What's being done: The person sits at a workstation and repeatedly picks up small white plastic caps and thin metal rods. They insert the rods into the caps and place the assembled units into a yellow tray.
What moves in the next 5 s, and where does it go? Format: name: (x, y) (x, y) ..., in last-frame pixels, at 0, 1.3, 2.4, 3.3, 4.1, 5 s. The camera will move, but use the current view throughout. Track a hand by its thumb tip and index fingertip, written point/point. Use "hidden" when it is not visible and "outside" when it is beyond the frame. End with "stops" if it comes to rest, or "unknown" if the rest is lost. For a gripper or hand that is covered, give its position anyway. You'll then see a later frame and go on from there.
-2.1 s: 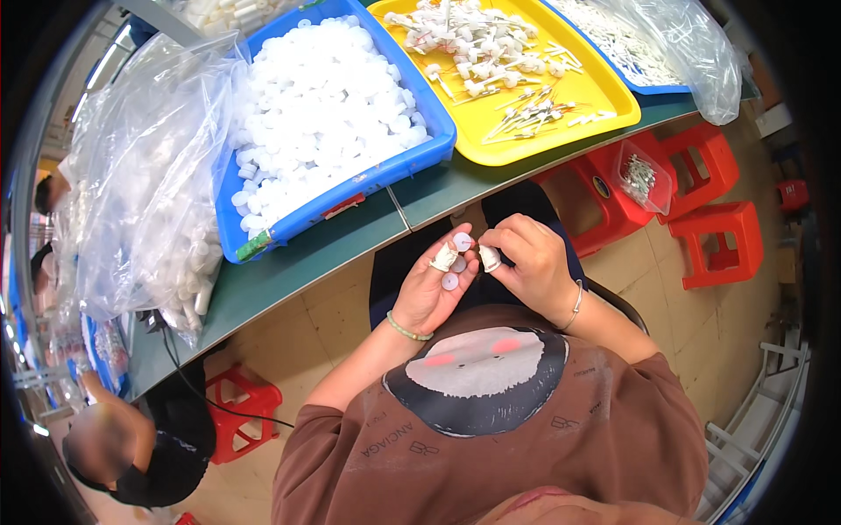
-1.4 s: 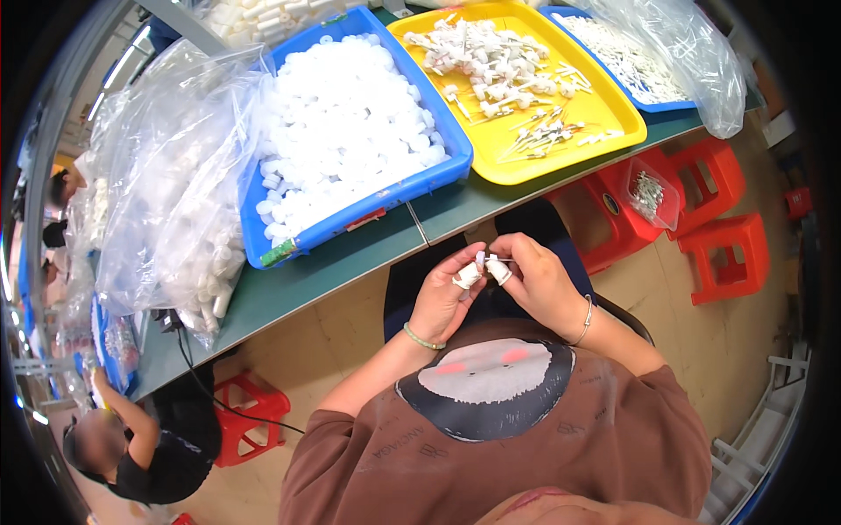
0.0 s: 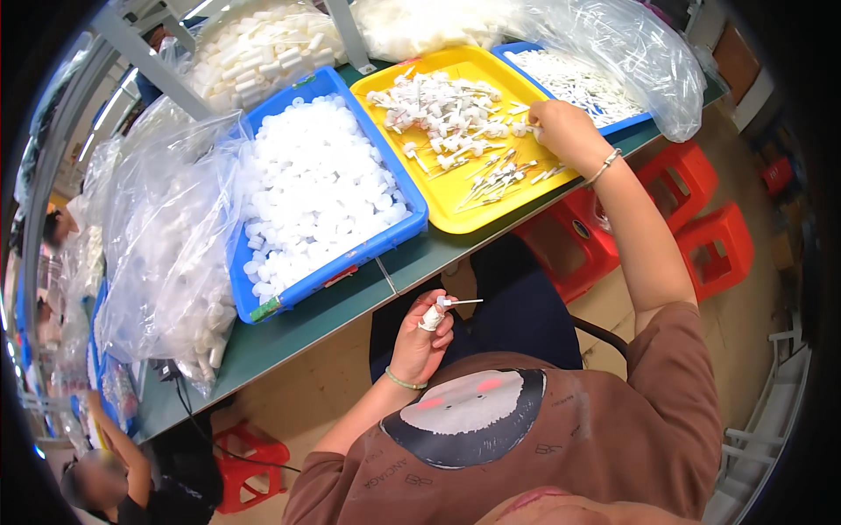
bunch of white-tipped metal rods: (497, 180) (497, 180) (497, 180) (489, 178) (494, 160) (528, 163)
right hand: (545, 127)/(543, 127) (479, 315)/(468, 296) (542, 170)/(523, 158) (512, 181)/(503, 167) (519, 167)/(507, 159) (541, 164)/(534, 158)

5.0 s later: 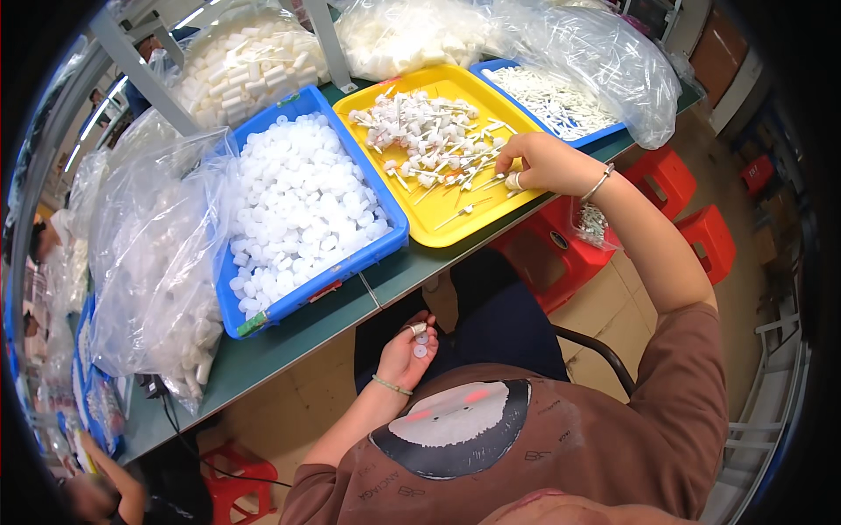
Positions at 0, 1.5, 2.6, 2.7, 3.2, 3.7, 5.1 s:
small white plastic cap: (422, 339) hidden hidden hidden hidden hidden (441, 320)
bunch of white-tipped metal rods: (501, 177) (440, 313) (445, 324) (460, 313) (452, 334) hidden (471, 328)
left hand: (420, 325)/(424, 315) (436, 324)/(444, 309) (421, 326)/(431, 325) (417, 324)/(426, 322) (423, 326)/(428, 322) (429, 330)/(436, 327) (426, 322)/(437, 312)
right hand: (514, 178)/(507, 172) (448, 329)/(454, 317) (456, 334)/(451, 320) (465, 318)/(462, 301) (442, 332)/(446, 317) (451, 335)/(452, 325) (453, 329)/(460, 320)

